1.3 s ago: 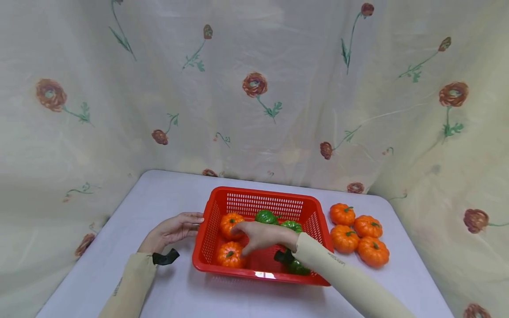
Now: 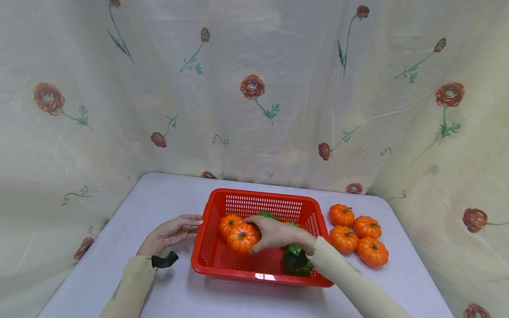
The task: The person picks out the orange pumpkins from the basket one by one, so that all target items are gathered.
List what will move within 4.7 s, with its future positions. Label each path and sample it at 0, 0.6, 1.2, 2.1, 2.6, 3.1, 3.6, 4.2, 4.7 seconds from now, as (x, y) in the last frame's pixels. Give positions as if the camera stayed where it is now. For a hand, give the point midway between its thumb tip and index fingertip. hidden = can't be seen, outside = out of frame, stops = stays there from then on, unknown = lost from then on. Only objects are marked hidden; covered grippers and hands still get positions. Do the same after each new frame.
orange toy pumpkin: (243, 238) (292, 227) (354, 240) (357, 262) stops
right hand: (253, 232) (299, 220) (358, 236) (359, 257) (359, 260) (355, 242) (322, 217) (276, 207) (249, 213)

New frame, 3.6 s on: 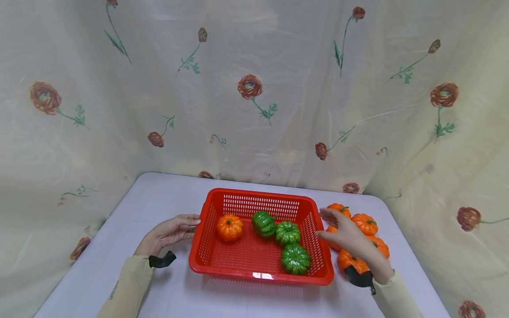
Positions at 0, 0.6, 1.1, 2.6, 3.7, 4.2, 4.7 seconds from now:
orange toy pumpkin: (230, 228) (230, 228) (230, 228) (239, 224) (341, 233) (383, 266) (383, 277)
right hand: (319, 216) (274, 206) (246, 212) (248, 218) (344, 227) (385, 257) (386, 270)

